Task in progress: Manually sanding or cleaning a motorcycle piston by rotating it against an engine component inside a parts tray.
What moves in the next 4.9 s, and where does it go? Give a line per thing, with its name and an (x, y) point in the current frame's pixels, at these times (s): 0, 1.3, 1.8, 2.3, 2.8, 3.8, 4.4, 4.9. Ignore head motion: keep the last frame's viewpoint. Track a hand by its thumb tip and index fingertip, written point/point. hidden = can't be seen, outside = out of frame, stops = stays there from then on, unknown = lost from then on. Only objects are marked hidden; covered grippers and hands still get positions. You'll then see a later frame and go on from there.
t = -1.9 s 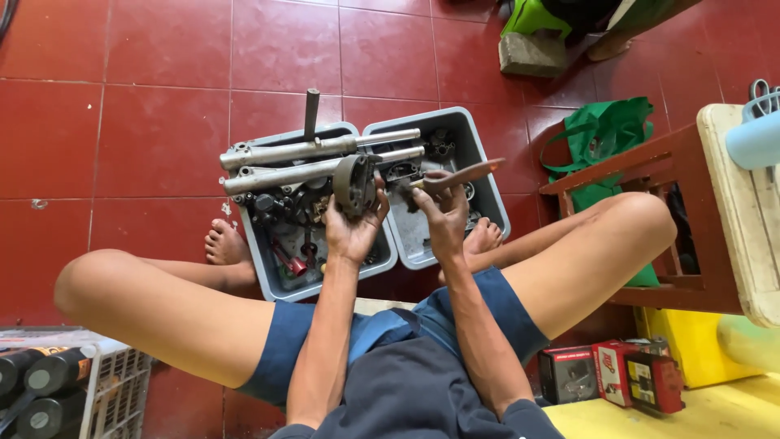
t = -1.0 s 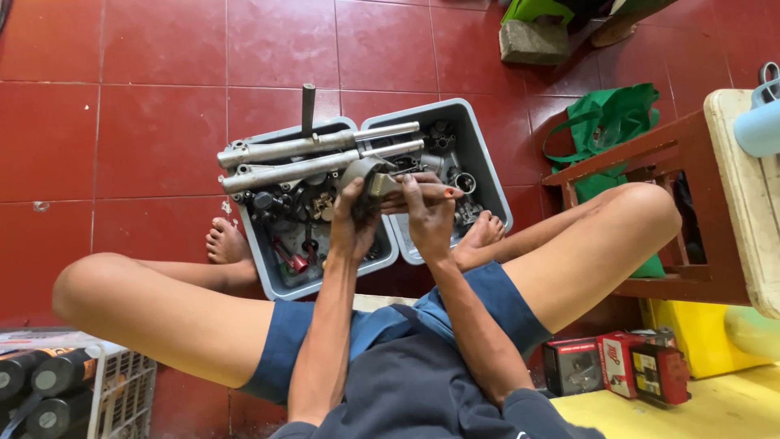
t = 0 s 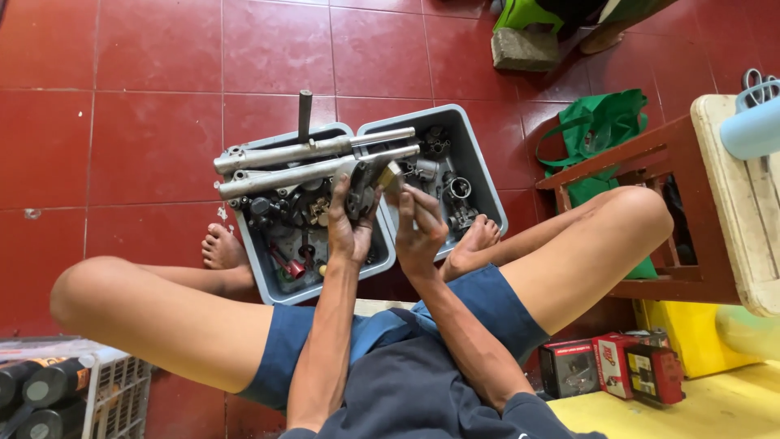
wooden-handled paintbrush: (403, 195) (391, 188) (392, 151) (420, 160) (425, 146) (425, 197) (482, 172) (463, 180)
dark gray engine component: (362, 189) (336, 178) (328, 145) (285, 228) (302, 237) hidden hidden hidden
silver motorcycle piston: (425, 169) (425, 169) (425, 169) (425, 169) (425, 169) (372, 188) (407, 186) (402, 192)
left hand: (345, 174)/(356, 172) (342, 164)/(329, 161) (351, 143)/(315, 136) (304, 228)/(275, 220) (300, 239)/(277, 229) (336, 162)/(384, 170) (388, 165)/(410, 160) (401, 172)/(402, 171)
right hand: (401, 196)/(397, 189) (389, 187)/(382, 190) (382, 129)/(372, 133) (408, 143)/(410, 148) (417, 95)/(430, 114) (431, 182)/(411, 178) (455, 162)/(450, 159) (436, 169)/(431, 176)

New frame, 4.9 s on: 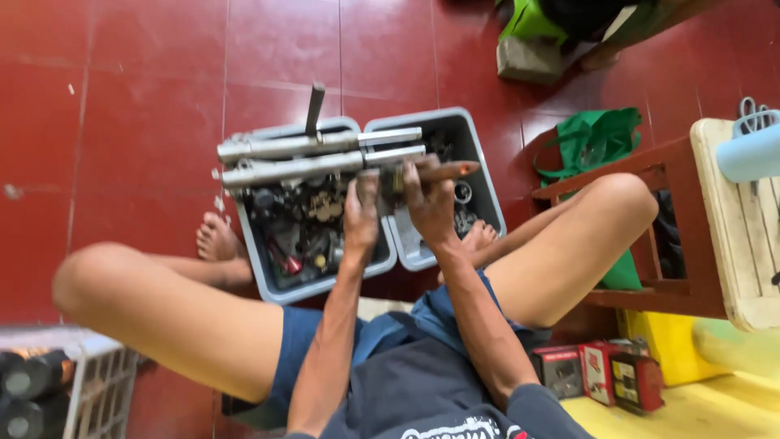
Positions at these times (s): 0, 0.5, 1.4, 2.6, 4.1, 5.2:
wooden-handled paintbrush: (429, 174) (419, 182) (410, 196) (415, 186) (411, 182) (387, 198)
silver motorcycle piston: (373, 191) (345, 197) (347, 210) (341, 202) (349, 202) (354, 205)
left hand: (370, 172)/(372, 172) (355, 184)/(340, 183) (354, 201)/(346, 196) (318, 189)/(346, 184) (377, 211)/(347, 184) (379, 215)/(356, 188)
right hand: (403, 166)/(399, 173) (404, 175)/(395, 181) (394, 188)/(386, 195) (397, 180)/(391, 185) (387, 182)/(384, 177) (365, 199)/(369, 195)

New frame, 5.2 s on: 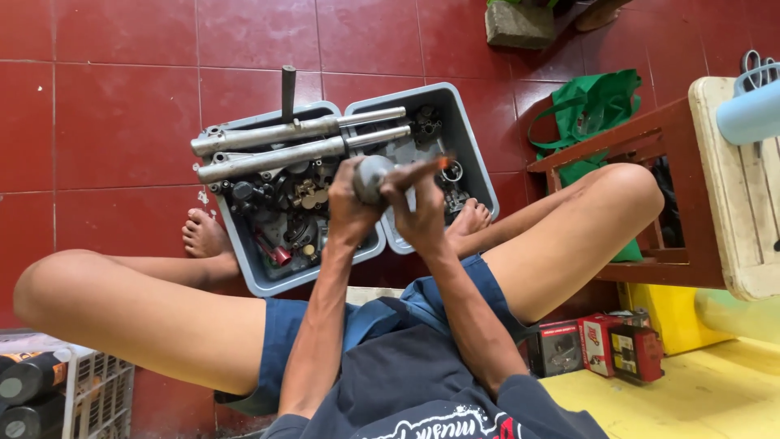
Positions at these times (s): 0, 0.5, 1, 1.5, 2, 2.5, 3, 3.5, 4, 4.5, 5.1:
wooden-handled paintbrush: (412, 174) (456, 147) (413, 159) (452, 142) (431, 168) (413, 172) (402, 185) (425, 156) (412, 169) (410, 160) (401, 176)
silver motorcycle piston: (373, 179) (379, 179) (375, 181) (382, 169) (372, 166) (372, 178) (354, 164) (364, 167) (355, 156) (366, 162) (372, 161)
left hand: (400, 192)/(379, 161) (397, 199)/(379, 164) (407, 206)/(383, 172) (395, 185)/(379, 159) (381, 164)/(370, 167) (357, 165)/(371, 169) (346, 157)/(364, 168) (360, 160)/(369, 170) (359, 159)/(363, 169) (388, 176)/(359, 164) (388, 176)/(361, 154)
right hand: (388, 173)/(393, 170) (419, 159)/(420, 156) (387, 174)/(390, 167) (421, 140)/(427, 139) (397, 156)/(399, 154) (385, 164)/(387, 161) (379, 169)/(382, 164) (391, 153)/(392, 148) (376, 164)/(379, 158) (382, 160)/(381, 155) (377, 165)/(381, 164)

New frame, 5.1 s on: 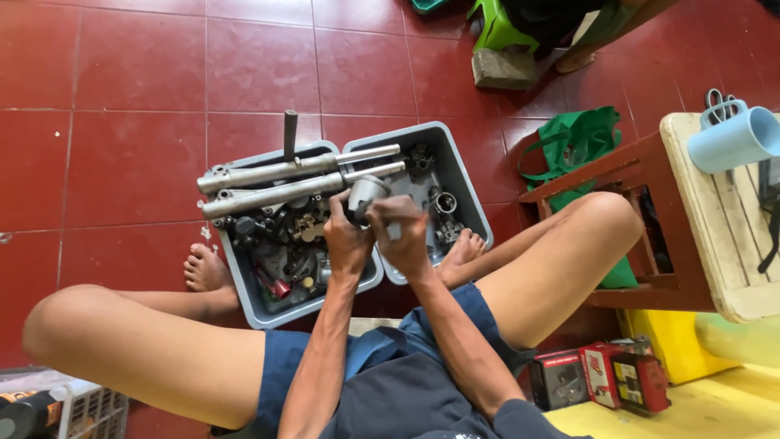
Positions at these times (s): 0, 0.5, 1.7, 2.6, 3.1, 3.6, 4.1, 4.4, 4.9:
wooden-handled paintbrush: (394, 212) (408, 181) (426, 174) (436, 182) (416, 197) (411, 215) (422, 180) (432, 170) (427, 154)
silver motorcycle piston: (367, 199) (378, 207) (389, 201) (363, 198) (361, 197) (337, 199) (364, 203) (367, 195) (386, 218)
left hand: (382, 212)/(356, 193) (389, 224)/(379, 196) (388, 220)/(386, 195) (376, 207)/(360, 200) (337, 199)/(367, 198) (326, 206)/(365, 199) (344, 204)/(368, 199) (372, 206)/(376, 200) (404, 231)/(385, 206)
right hand: (372, 203)/(375, 202) (384, 192)/(387, 188) (399, 181)/(403, 179) (406, 176)/(406, 174) (380, 192)/(384, 187) (374, 207)/(379, 199) (389, 182)/(389, 179) (396, 171)/(397, 167) (406, 168)/(402, 170)

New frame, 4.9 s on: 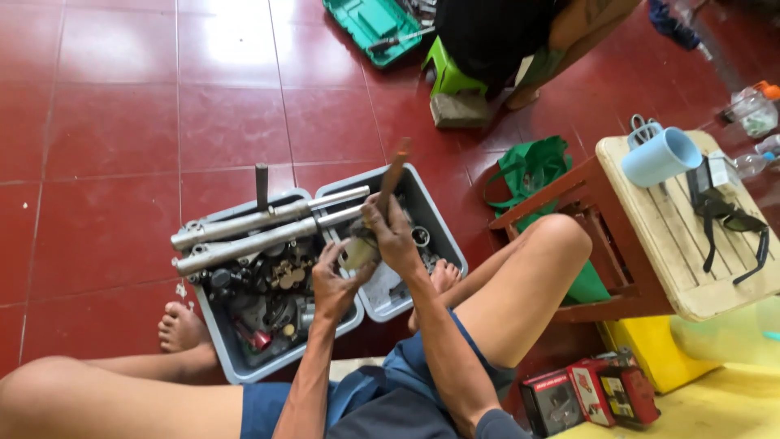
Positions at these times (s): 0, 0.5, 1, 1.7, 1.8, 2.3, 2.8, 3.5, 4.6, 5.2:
wooden-handled paintbrush: (388, 189) (402, 194) (384, 185) (360, 204) (332, 234) (312, 276) hidden hidden hidden hidden
silver motorcycle piston: (356, 254) (354, 247) (354, 254) (312, 248) (285, 237) (256, 227) (238, 207) (253, 193) (331, 241) (332, 241)
left hand: (374, 264)/(354, 242) (365, 264)/(352, 248) (368, 269)/(357, 247) (318, 263)/(305, 241) (296, 251)/(276, 231) (249, 236)/(259, 223) (227, 224)/(227, 212) (236, 210)/(254, 189) (358, 252)/(318, 220) (343, 264)/(315, 212)
right hand: (369, 204)/(366, 206) (375, 209)/(373, 211) (362, 207)/(360, 210) (338, 224)/(341, 225) (317, 250)/(323, 252) (317, 291)/(322, 277) (295, 280)/(304, 269) (384, 230)/(407, 221) (379, 204)/(379, 196) (366, 234)/(379, 202)

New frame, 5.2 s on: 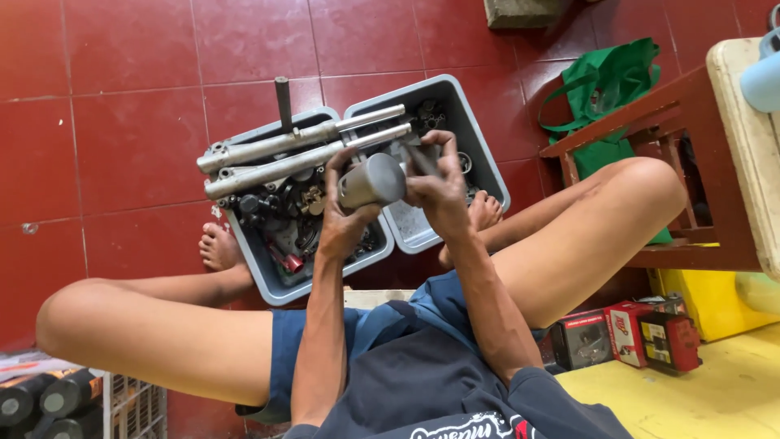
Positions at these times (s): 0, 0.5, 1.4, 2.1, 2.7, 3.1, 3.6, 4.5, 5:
silver motorcycle piston: (372, 183) (357, 204) (358, 174) (336, 190) (331, 188) (336, 197) (334, 191) (334, 184) (336, 183)
small dark piece of sandpaper: (422, 159) (437, 158) (431, 139) hidden hidden hidden hidden hidden hidden
left hand: (383, 210)/(353, 149) (331, 233)/(353, 170) (353, 169)/(354, 173) (309, 170)/(329, 176) (309, 168)/(327, 178) (309, 171)/(331, 175) (303, 169)/(327, 167) (308, 167)/(326, 165) (311, 167)/(329, 168)
right hand: (410, 176)/(427, 138) (439, 163)/(439, 146) (426, 141)/(434, 137) (352, 204)/(336, 183) (344, 211)/(328, 193) (351, 201)/(334, 182) (349, 199)/(332, 181) (341, 210)/(325, 188) (319, 224)/(316, 182)

